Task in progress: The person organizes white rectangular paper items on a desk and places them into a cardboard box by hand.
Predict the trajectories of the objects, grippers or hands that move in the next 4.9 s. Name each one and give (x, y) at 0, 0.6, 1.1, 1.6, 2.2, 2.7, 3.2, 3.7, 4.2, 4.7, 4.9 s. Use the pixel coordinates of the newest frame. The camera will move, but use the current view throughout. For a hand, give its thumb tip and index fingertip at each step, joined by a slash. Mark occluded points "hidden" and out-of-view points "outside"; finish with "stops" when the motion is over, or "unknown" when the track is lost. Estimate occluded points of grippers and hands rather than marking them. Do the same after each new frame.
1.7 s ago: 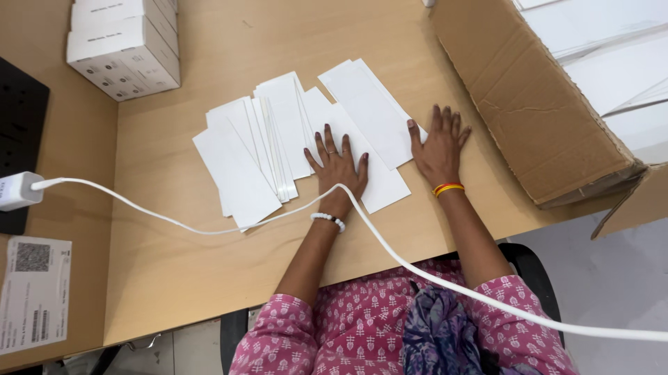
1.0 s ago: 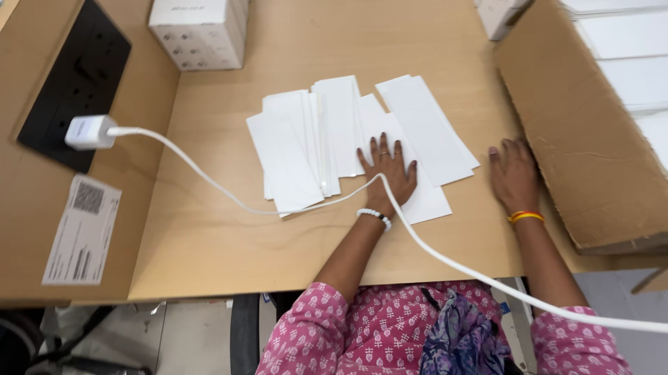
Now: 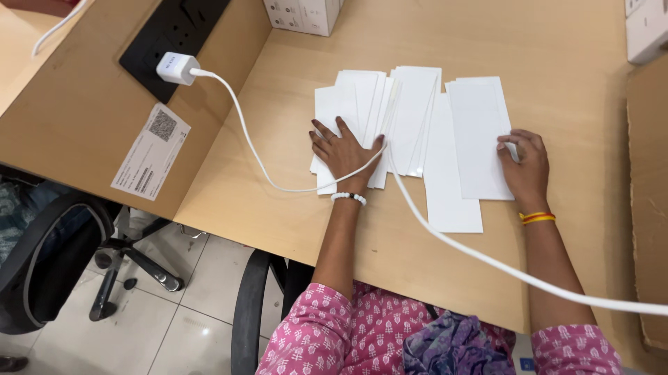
stack of white paper sleeves: (339, 130) (414, 130) (401, 126) (407, 123) (411, 128) (415, 128) (411, 128) (447, 150) (472, 152) (481, 156) (481, 156)
stack of white paper sleeves: (371, 117) (436, 124) (442, 130) (442, 130) (443, 136) (446, 126) stops
left hand: (382, 137)/(333, 117) (435, 150)/(398, 121) (405, 131)/(394, 127) (413, 140)/(406, 126) (420, 144)/(410, 126) (420, 145)/(409, 130) (421, 134)/(406, 125) (371, 111)/(364, 102) (398, 124)/(394, 123) (399, 125)/(408, 134) (401, 125)/(412, 131)
right hand: (500, 146)/(500, 142) (507, 149)/(508, 143) (513, 147)/(513, 142) (421, 176)/(459, 140) (449, 164)/(468, 140) (413, 208)/(426, 151) (434, 179)/(434, 149) (499, 171)/(506, 160) (509, 163)/(556, 139) (524, 166)/(557, 149) (533, 161)/(557, 147)

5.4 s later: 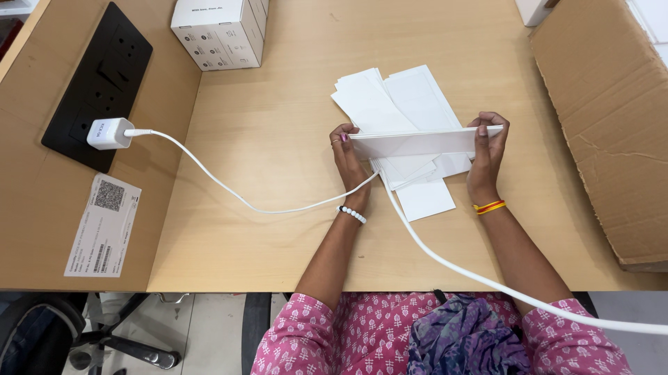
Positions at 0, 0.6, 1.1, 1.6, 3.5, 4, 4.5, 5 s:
stack of white paper sleeves: (424, 143) (420, 142) (421, 144) (430, 142) hidden hidden outside outside
left hand: (342, 135)/(352, 128) (355, 133)/(347, 133) (355, 136)/(352, 136) (375, 136)/(360, 132) (376, 137)/(395, 138) (379, 137)/(398, 140) (382, 134)/(402, 137) (384, 132)/(404, 134)
right hand: (481, 125)/(482, 114) (480, 123)/(473, 126) (484, 129)/(478, 126) (491, 124)/(484, 132) unknown

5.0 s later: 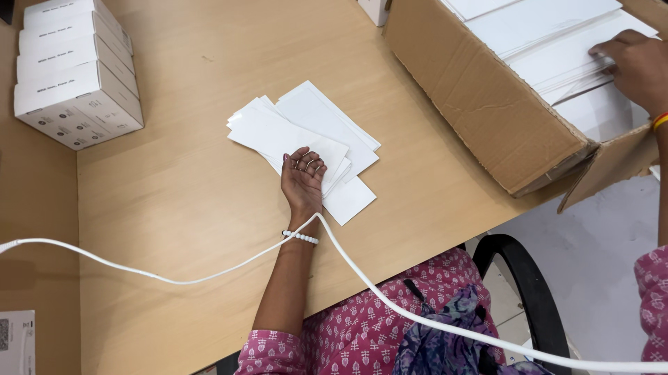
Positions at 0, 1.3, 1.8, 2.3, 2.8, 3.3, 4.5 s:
stack of white paper sleeves: (577, 54) (531, 80) hidden hidden hidden hidden hidden
stack of white paper sleeves: (289, 139) (289, 139) (271, 145) (274, 148) (280, 145) (282, 145) (269, 154)
left hand: (285, 155)/(306, 151) (293, 172)/(280, 163) (284, 183)/(254, 170) (285, 184)/(257, 167) (285, 183)/(261, 165) (288, 184)/(263, 167) (289, 179)/(267, 152)
right hand: (610, 65)/(600, 55) (477, 99)/(495, 72) (295, 177)/(308, 126) (299, 199)/(308, 140) (308, 189)/(317, 142) (308, 185)/(324, 137) (325, 196)/(316, 163)

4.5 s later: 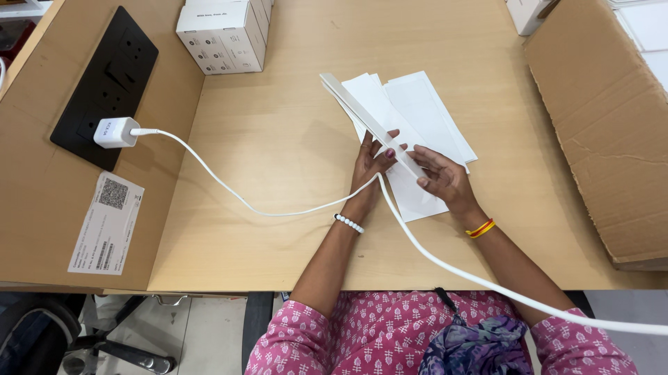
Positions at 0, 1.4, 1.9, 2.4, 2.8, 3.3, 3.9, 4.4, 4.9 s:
stack of white paper sleeves: (374, 127) (442, 138) (441, 136) (442, 130) (449, 154) (459, 156) (437, 136) (435, 137) (445, 139)
left hand: (391, 152)/(376, 123) (441, 206)/(413, 138) (439, 203)/(412, 136) (442, 200)/(403, 131) (442, 208)/(407, 137) (444, 208)/(409, 139) (441, 204)/(399, 130) stops
right hand: (419, 180)/(417, 148) (415, 192)/(412, 167) stops

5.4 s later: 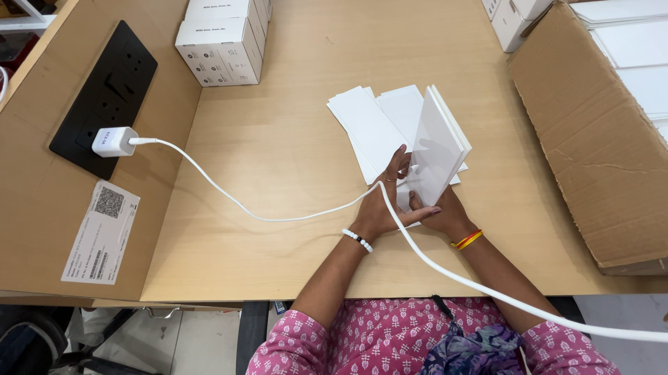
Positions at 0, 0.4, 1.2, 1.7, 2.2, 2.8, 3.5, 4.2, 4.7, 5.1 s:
stack of white paper sleeves: (436, 146) (441, 138) (442, 148) (444, 147) (442, 147) (434, 152) (407, 133) (363, 140) (370, 137) (369, 137)
left hand: (437, 213)/(400, 142) (437, 212)/(396, 143) (436, 215)/(399, 145) (437, 215)/(398, 145) (438, 215)/(398, 143) (437, 214)/(400, 144) (428, 199)/(398, 148) (374, 155)/(390, 156) (389, 163)/(393, 152) (368, 155)/(393, 149)
right hand: (414, 195)/(409, 174) (413, 195)/(407, 173) (413, 195)/(409, 175) (417, 195)/(409, 174) (415, 195)/(409, 174) (414, 195)/(408, 173) (403, 203)/(406, 163) (409, 199)/(407, 164) (404, 207)/(408, 165) (409, 195)/(414, 174)

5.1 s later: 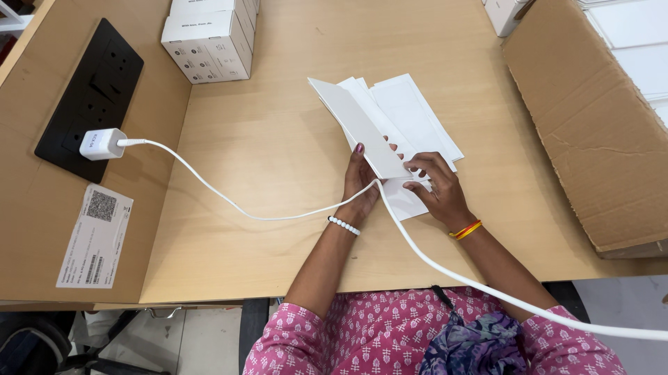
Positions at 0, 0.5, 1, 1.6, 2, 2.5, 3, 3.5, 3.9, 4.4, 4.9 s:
stack of white paper sleeves: (358, 128) (365, 126) (433, 132) outside outside outside outside outside outside hidden hidden
stack of white paper sleeves: (375, 114) (375, 114) (375, 114) (375, 114) (375, 114) (375, 114) (375, 114) (375, 114) (375, 114) (362, 123) (363, 125)
left hand: (359, 146)/(385, 139) (369, 149)/(392, 138) (394, 182)/(423, 172) (359, 147)/(385, 135) (356, 148)/(378, 138) (357, 149)/(377, 140) (358, 150)/(378, 141) (369, 154)/(363, 141) (385, 168)/(355, 140) (387, 169)/(358, 142) (389, 164)/(358, 139)
right hand: (401, 185)/(406, 164) (402, 188)/(410, 167) (430, 166)/(424, 145) outside outside outside outside unknown

